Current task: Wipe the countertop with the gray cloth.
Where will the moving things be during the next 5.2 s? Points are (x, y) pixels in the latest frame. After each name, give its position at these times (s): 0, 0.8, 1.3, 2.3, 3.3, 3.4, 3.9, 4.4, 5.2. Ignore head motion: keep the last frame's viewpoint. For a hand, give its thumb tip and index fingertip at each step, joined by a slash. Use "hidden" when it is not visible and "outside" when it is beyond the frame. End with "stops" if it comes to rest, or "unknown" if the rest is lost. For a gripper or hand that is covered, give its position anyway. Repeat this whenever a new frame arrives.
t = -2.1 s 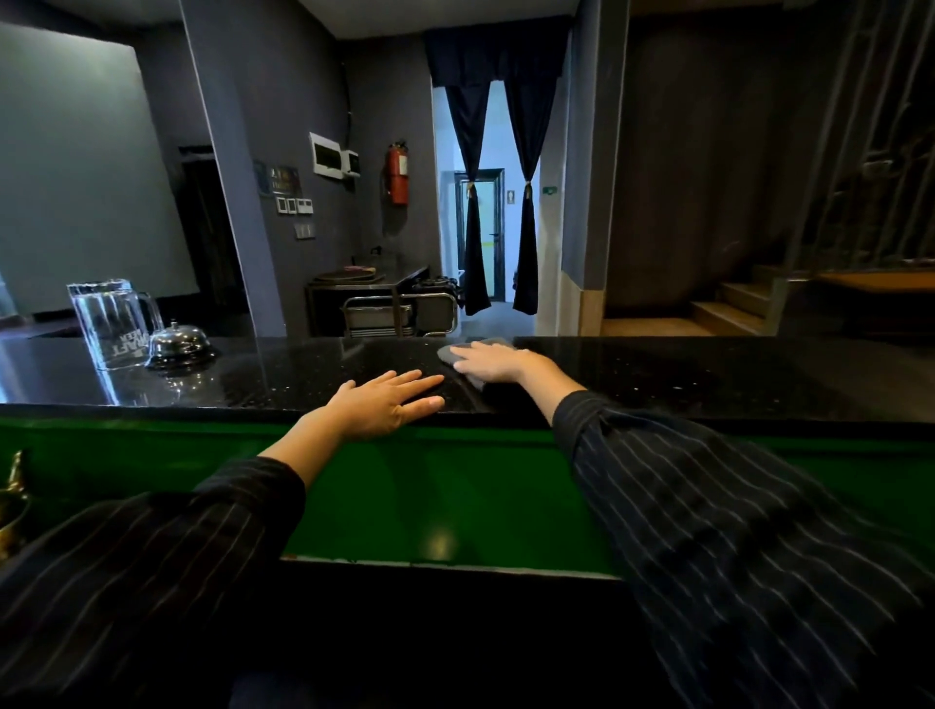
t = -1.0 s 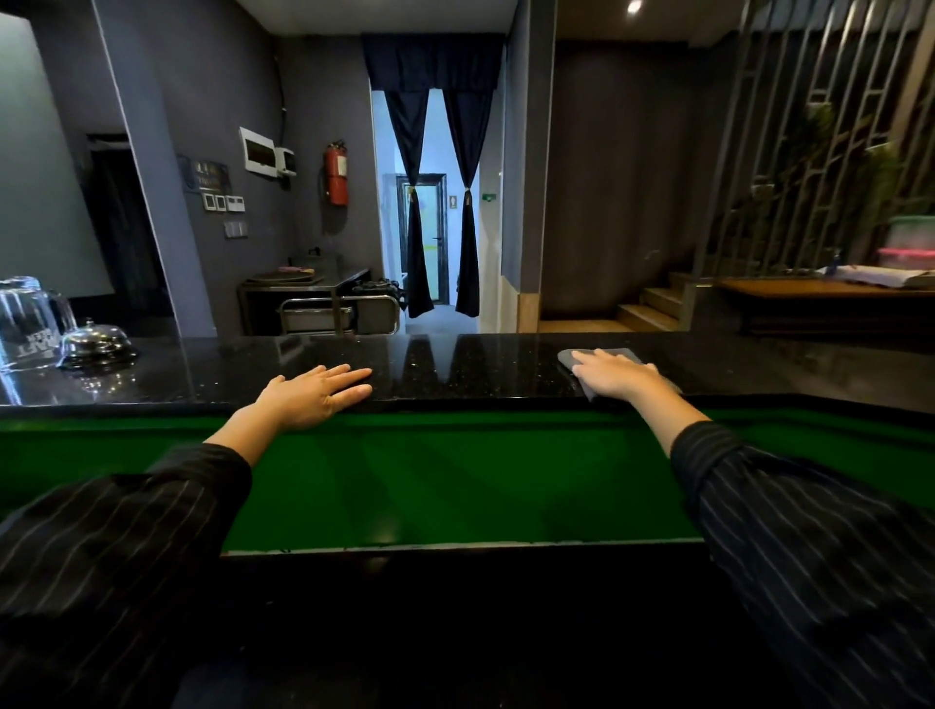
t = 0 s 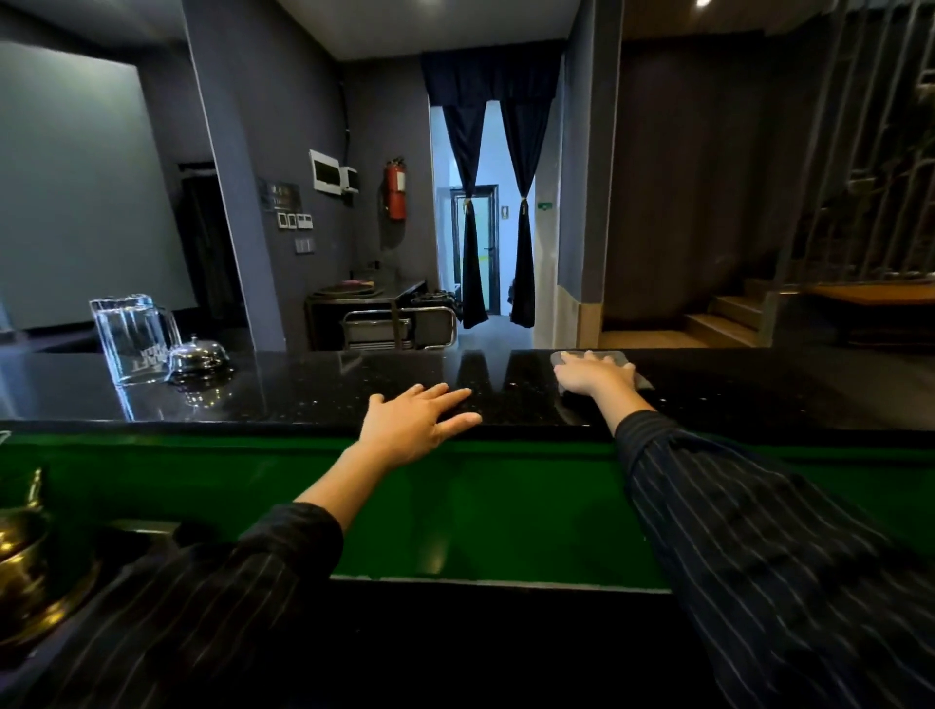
gray cloth: (596, 365) (465, 380) (404, 360) (246, 382) (358, 402) (385, 403) (462, 425) (530, 424) (716, 404)
left hand: (475, 419)/(467, 386) (244, 431)/(268, 385) (244, 427)/(266, 387) (151, 484)/(187, 399) (143, 473)/(176, 419) (161, 473)/(178, 421) (303, 494)/(313, 402) (439, 501)/(449, 401) (572, 430)/(555, 391)
right hand: (564, 381)/(566, 354) (435, 375)/(447, 365) (368, 363)/(388, 346) (212, 408)/(225, 383) (323, 390)/(333, 383) (353, 392)/(362, 389) (432, 402)/(433, 404) (503, 405)/(496, 401) (679, 390)/(671, 386)

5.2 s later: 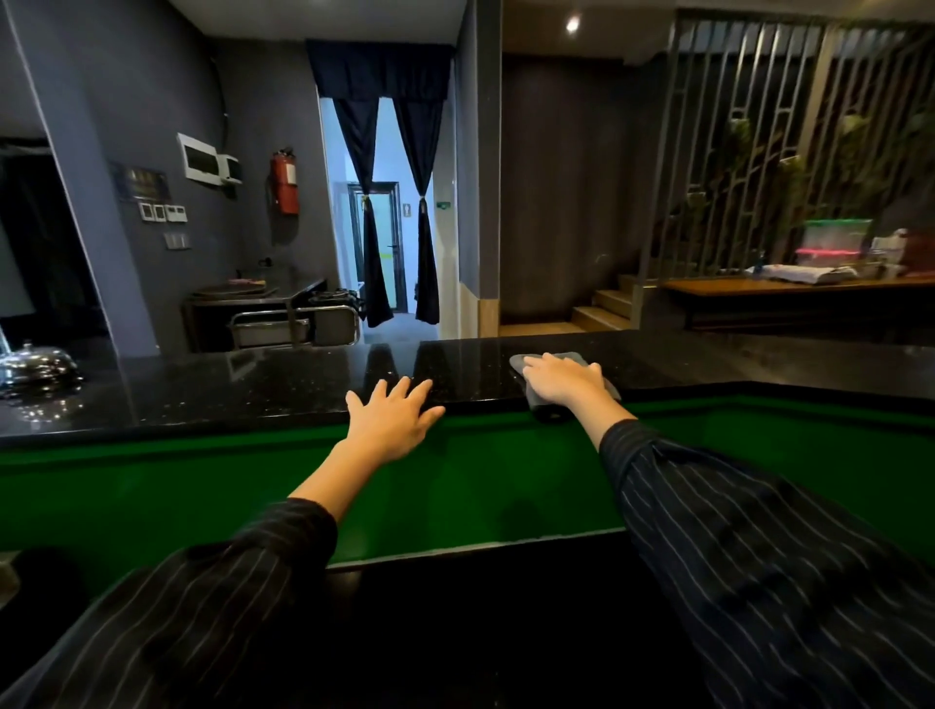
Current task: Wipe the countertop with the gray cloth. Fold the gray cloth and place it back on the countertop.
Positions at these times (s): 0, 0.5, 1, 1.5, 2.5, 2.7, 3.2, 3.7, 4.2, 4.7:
gray cloth: (560, 377) (532, 352) (438, 353) (467, 370) (277, 374) (285, 375) (103, 410) (76, 432) outside outside
left hand: (440, 406)/(428, 375) (440, 402)/(430, 372) (438, 402)/(427, 375) (317, 430)/(317, 387) (62, 475)/(109, 397) (48, 495)/(90, 405) (22, 480)/(40, 389) outside outside outside
right hand: (530, 367)/(528, 365) (505, 352)/(507, 340) (419, 359)/(420, 341) (441, 378)/(438, 360) (237, 375)/(253, 361) (237, 387)/(268, 360) (37, 414)/(53, 395) (47, 460)/(30, 409) outside outside

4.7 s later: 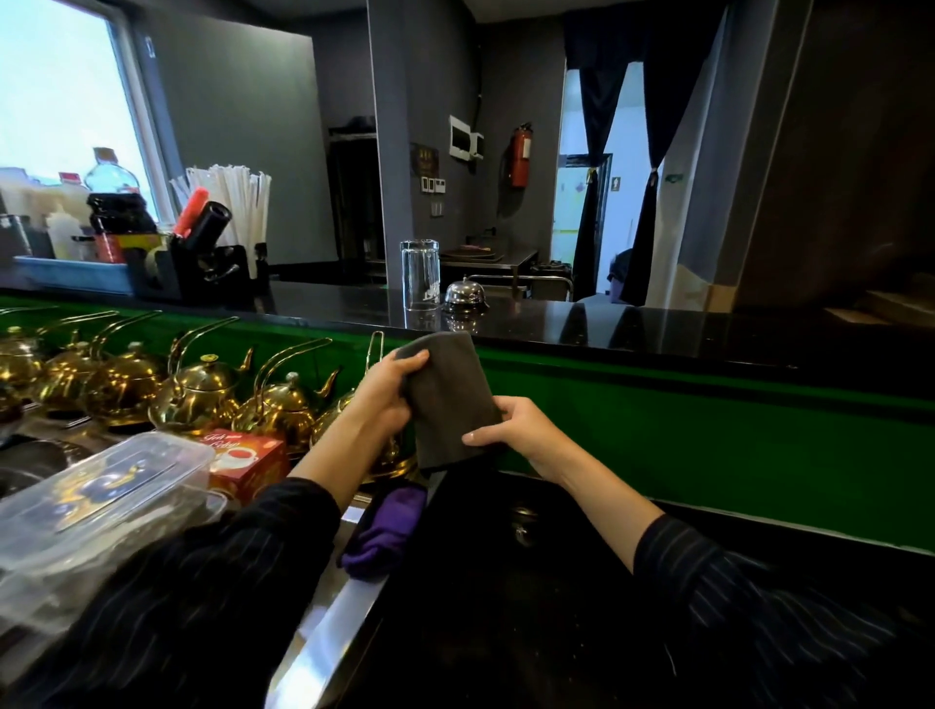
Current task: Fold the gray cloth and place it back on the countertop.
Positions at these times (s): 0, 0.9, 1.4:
gray cloth: (449, 399) (439, 309) (447, 318)
left hand: (431, 359)/(433, 349) (401, 303)/(399, 296) (405, 314)/(410, 312)
right hand: (465, 445)/(462, 416) (463, 302)/(477, 286) (479, 310)/(487, 323)

